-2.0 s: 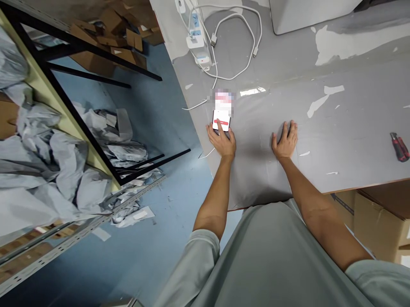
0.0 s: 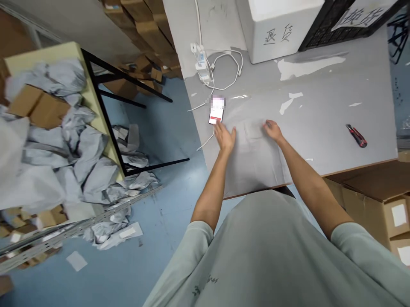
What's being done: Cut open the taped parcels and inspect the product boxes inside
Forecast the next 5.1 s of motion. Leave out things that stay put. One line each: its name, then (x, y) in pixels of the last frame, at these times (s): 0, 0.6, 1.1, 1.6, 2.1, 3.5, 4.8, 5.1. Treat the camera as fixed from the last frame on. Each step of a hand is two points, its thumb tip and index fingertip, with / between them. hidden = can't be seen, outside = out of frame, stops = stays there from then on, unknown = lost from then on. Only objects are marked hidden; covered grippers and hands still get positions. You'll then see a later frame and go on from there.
taped cardboard parcel with white label: hidden outside outside outside (354, 169) (306, 146) stops
small taped cardboard parcel with white label: hidden (385, 211) (385, 211) (385, 211) (385, 211) (371, 204) (325, 139) (325, 135)
left hand: (233, 127)/(219, 118) (351, 189)/(348, 186) outside outside (356, 152)/(351, 141) (364, 197)/(362, 192) (340, 126)/(339, 112) (392, 181)/(392, 172)
right hand: (261, 121)/(264, 120) (382, 212)/(366, 199) outside outside (373, 184)/(369, 184) (381, 214)/(377, 215) (359, 155)/(356, 153) outside/(405, 196)

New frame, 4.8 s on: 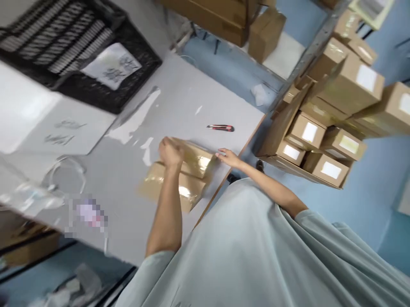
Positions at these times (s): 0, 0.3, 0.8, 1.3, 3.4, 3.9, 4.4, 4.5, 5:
taped cardboard parcel with white label: (357, 84) (357, 84) (348, 85) (318, 99) (205, 131) stops
cardboard parcel with yellow tape over its label: (346, 145) (346, 145) (346, 145) (346, 145) (348, 146) (273, 142) (182, 149) (173, 156) (173, 156)
left hand: (181, 145)/(171, 136) (260, 143)/(258, 134) (334, 84)/(325, 75) (287, 107)/(277, 100) (341, 146)/(334, 142) (257, 153)/(248, 140) (155, 160)/(133, 151) (193, 159)/(175, 148) (314, 163)/(312, 157)
right hand: (213, 152)/(216, 149) (287, 139)/(287, 138) (352, 97)/(354, 103) (329, 127)/(330, 115) (375, 154)/(369, 153) (301, 161)/(293, 148) (210, 190)/(209, 163) (247, 178)/(243, 160) (344, 166)/(340, 164)

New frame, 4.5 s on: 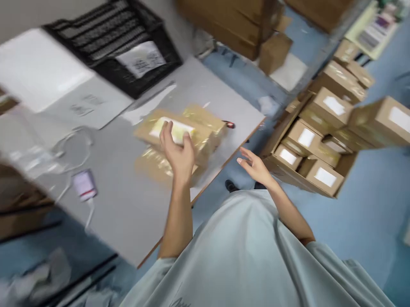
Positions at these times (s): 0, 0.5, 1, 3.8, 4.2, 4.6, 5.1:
cardboard parcel with yellow tape over its label: (172, 134) (172, 134) (172, 134) (172, 134) (172, 134) (69, 87) (126, 35)
small oblong taped cardboard parcel: (322, 177) (323, 175) (322, 173) hidden hidden (29, 118) (107, 65)
left hand: (190, 133)/(176, 121) (309, 166)/(308, 161) unknown
right hand: (237, 159)/(237, 147) (340, 173)/(337, 173) (338, 179)/(337, 181) (145, 102)/(151, 99) (127, 88)/(143, 90) (81, 97)/(95, 81) (151, 57)/(155, 48)

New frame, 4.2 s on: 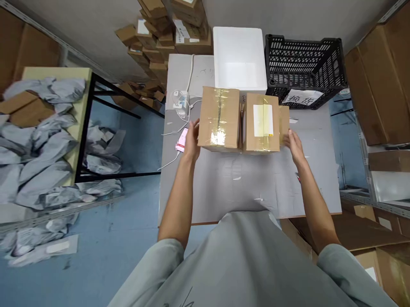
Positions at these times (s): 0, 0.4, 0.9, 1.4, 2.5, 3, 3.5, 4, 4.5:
cardboard parcel with yellow tape over its label: (262, 123) (261, 120) (326, 120) hidden (302, 138) stops
small oblong taped cardboard parcel: hidden (230, 117) (295, 114) (284, 116) (242, 197) (245, 196) (243, 200) (243, 189) (242, 195)
right hand: (286, 131)/(286, 129) (271, 138)/(278, 119) (330, 137)/(331, 124) unknown

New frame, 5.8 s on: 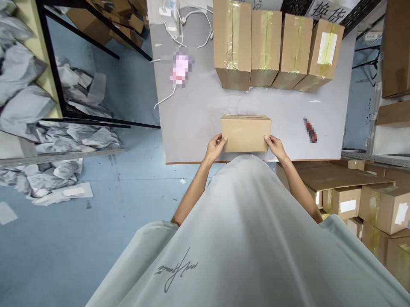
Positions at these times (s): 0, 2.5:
small oblong taped cardboard parcel: (246, 134) (257, 135)
left hand: (225, 138)/(226, 135) (243, 135)/(241, 131)
right hand: (265, 136)/(261, 137) (269, 134)/(266, 128)

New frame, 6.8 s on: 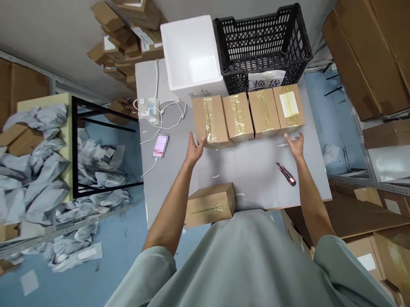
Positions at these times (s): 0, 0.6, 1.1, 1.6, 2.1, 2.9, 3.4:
red and black utility knife: (286, 174) (287, 176) (202, 214) (196, 217) (190, 221) (246, 205) (232, 205)
left hand: (206, 135)/(193, 130) (200, 217)/(191, 193) (197, 226)/(192, 197) (198, 227)/(194, 196) (196, 226)/(195, 197) (196, 221)/(193, 195) (182, 216)/(179, 195)
right hand: (283, 135)/(298, 132) (283, 173)/(287, 175) (202, 217)/(206, 206) (199, 221)/(201, 212) (194, 222)/(193, 217) (246, 207)/(244, 204) (224, 205)/(232, 201)

